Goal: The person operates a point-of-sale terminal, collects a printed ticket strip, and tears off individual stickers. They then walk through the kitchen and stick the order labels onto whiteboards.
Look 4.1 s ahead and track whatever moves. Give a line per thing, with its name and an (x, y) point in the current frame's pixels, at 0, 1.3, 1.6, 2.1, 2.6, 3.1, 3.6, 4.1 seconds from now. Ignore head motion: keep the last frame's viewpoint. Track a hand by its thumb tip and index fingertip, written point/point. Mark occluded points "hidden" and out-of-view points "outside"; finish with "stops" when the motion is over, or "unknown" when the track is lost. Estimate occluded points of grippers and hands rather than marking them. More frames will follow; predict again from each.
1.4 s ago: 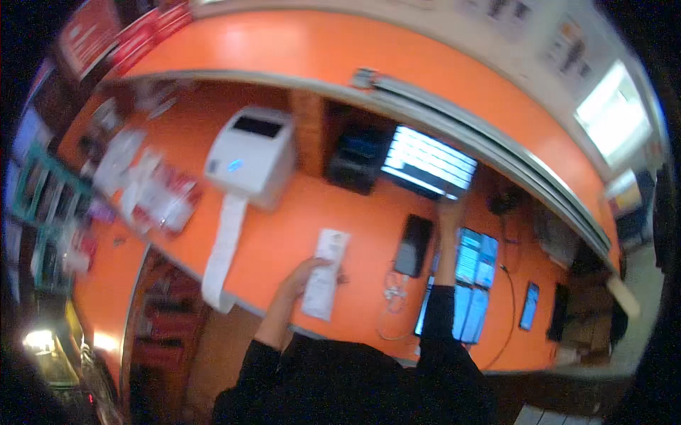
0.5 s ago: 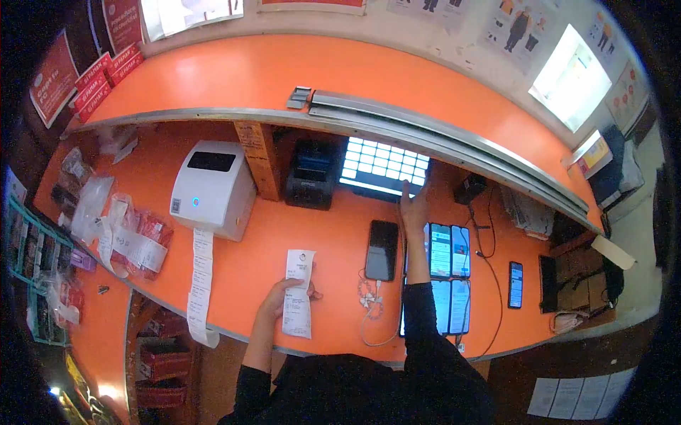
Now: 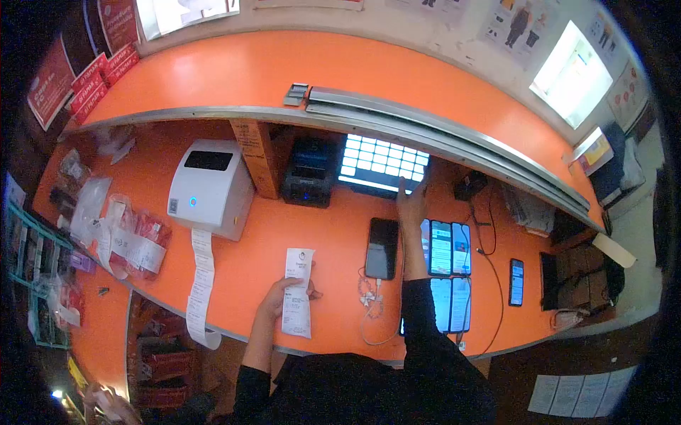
right hand: (401, 178)/(429, 169) (375, 185)/(401, 173) (378, 186)/(405, 173) (384, 187)/(413, 176) (387, 187)/(414, 175) stops

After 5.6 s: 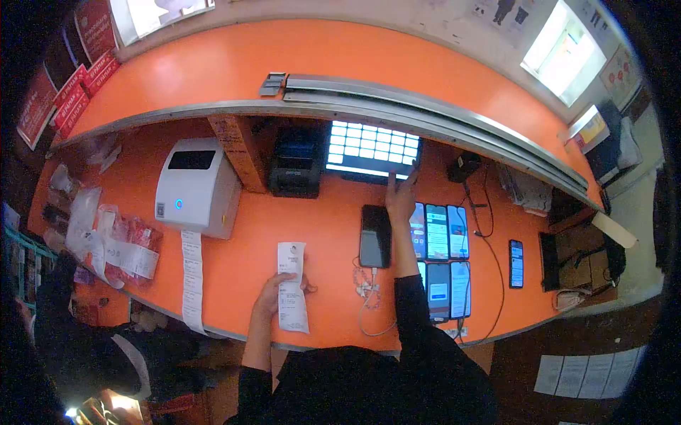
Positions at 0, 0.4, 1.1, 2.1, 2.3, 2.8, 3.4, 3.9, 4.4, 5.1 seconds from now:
short white paper receipt: (292, 287) (291, 287) (292, 286) (293, 286) (287, 288) (206, 313) (173, 353) (175, 368) (164, 372) (169, 374)
left hand: (293, 275)/(306, 266) (293, 275)/(306, 261) (295, 274)/(306, 260) (295, 276)/(305, 265) (287, 277)/(294, 263) (193, 301)/(199, 288) (155, 346)/(160, 331) (158, 360)/(161, 347) (149, 366)/(153, 354) (156, 368)/(163, 362)
right hand: (392, 171)/(419, 162) (390, 171)/(418, 169) (396, 177)/(423, 178) (429, 259)/(443, 238) (369, 200)/(377, 177) (335, 185)/(347, 156) (327, 188)/(341, 158) (327, 190)/(343, 161) (327, 190)/(342, 163) (329, 189)/(349, 165)

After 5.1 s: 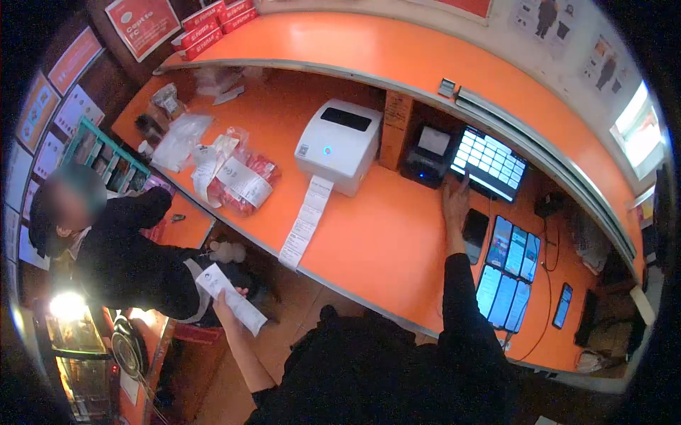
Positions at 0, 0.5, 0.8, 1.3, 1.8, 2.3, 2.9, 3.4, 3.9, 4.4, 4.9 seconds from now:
short white paper receipt: (231, 300) (258, 324) (274, 338) (289, 364) (296, 374) (304, 386) outside (171, 420) (113, 398) hidden hidden
long white printed label strip: (306, 222) (306, 222) (306, 222) (306, 222) (306, 222) (303, 226) (188, 303) (189, 414) (157, 390) (151, 388) (176, 413)
left hand: (221, 289)/(230, 286) (252, 314)/(254, 311) (268, 330)/(270, 326) (284, 355)/(288, 355) (290, 369)/(295, 367) (296, 383)/(301, 380) (278, 413)/(282, 407) (162, 419)/(148, 420) (113, 399)/(102, 395) unknown
right hand: (447, 183)/(468, 169) (446, 180)/(468, 168) (446, 180)/(467, 165) (447, 181)/(465, 164) (443, 181)/(462, 175) (319, 208)/(323, 210) (188, 316)/(193, 310) (171, 410)/(170, 406) (148, 386)/(146, 383) (145, 381)/(146, 379) (177, 410)/(180, 414)

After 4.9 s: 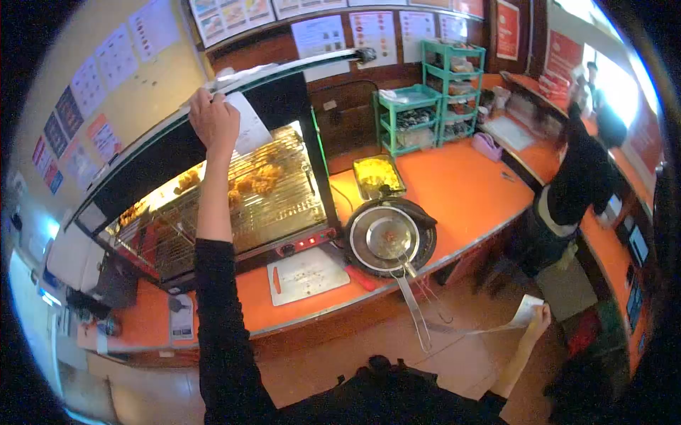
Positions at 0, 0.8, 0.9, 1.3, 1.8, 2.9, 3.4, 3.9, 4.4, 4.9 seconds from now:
short white paper receipt: (245, 123) (237, 115) (221, 123) (211, 123) (211, 123) (211, 123) hidden hidden hidden hidden
long white printed label strip: (516, 318) (517, 322) (520, 315) (520, 306) (503, 296) (535, 234) (486, 193) (471, 191) (464, 199) (464, 198)
small white printed sticker: hidden hidden hidden hidden hidden hidden (514, 164) (480, 144) (453, 127) hidden
left hand: (222, 103)/(220, 93) (227, 108)/(225, 90) (210, 114)/(208, 97) (280, 116)/(264, 103) (503, 295)/(507, 278) (534, 206)/(536, 212) (477, 165)/(481, 168) (456, 161)/(458, 165) (448, 175)/(451, 181) (448, 179)/(450, 185)
right hand: (536, 307)/(535, 313) (545, 295)/(546, 293) (542, 291)/(545, 287) (539, 287)/(548, 275) (518, 297)/(535, 278) (545, 213)/(545, 206) (518, 162)/(516, 160) (482, 145)/(484, 142) (454, 127)/(457, 125) (450, 122)/(453, 121)

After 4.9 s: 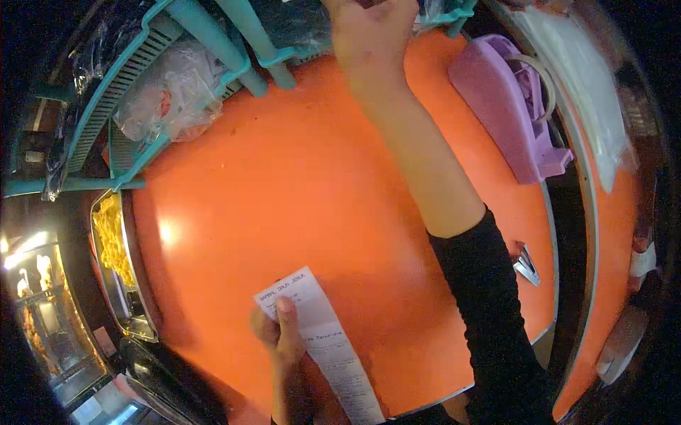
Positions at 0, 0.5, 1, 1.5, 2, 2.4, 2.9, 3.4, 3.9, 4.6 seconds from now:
long white printed label strip: (330, 351) (329, 348) (323, 350) (328, 359) (328, 363) (340, 387) (369, 412) (377, 398) (392, 399) (388, 343)
small white printed sticker: hidden hidden hidden hidden hidden hidden hidden (414, 268) (352, 295) (400, 80)
left hand: (275, 299)/(290, 303) (279, 301)/(292, 299) (281, 296)/(296, 302) (285, 291)/(302, 292) (250, 270)/(282, 253) (290, 313)/(295, 291) (333, 329)/(322, 319) (358, 339)/(348, 327) (347, 337)/(349, 291) (346, 273)/(313, 212)
right hand: outside outside outside outside (317, 264)/(334, 214) (339, 301)/(340, 297) (332, 348)/(325, 337) (432, 262)/(441, 257) (359, 330)/(378, 287) (424, 80)/(456, 38)

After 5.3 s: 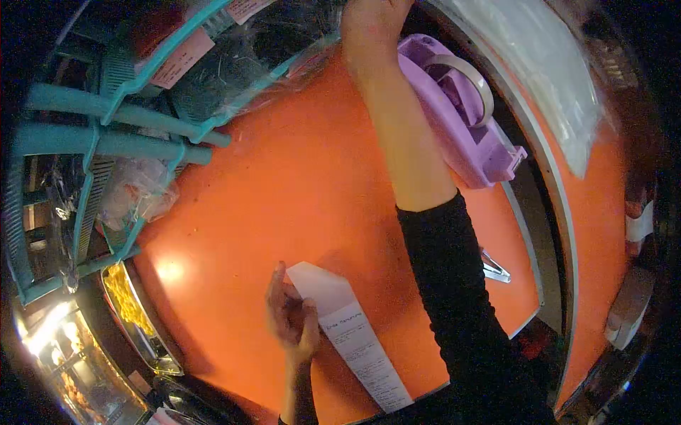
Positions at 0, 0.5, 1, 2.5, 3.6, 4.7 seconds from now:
long white printed label strip: (351, 337) (349, 336) (350, 342) (335, 386) (344, 373) (338, 382)
left hand: (311, 299)/(275, 266) (316, 298)/(275, 265) (312, 298)/(277, 265) (278, 336)/(233, 297) (271, 324)/(237, 280) (252, 326)/(217, 286)
right hand: outside outside outside (336, 352)/(330, 338) (356, 343)/(350, 325) (367, 366)/(365, 353)

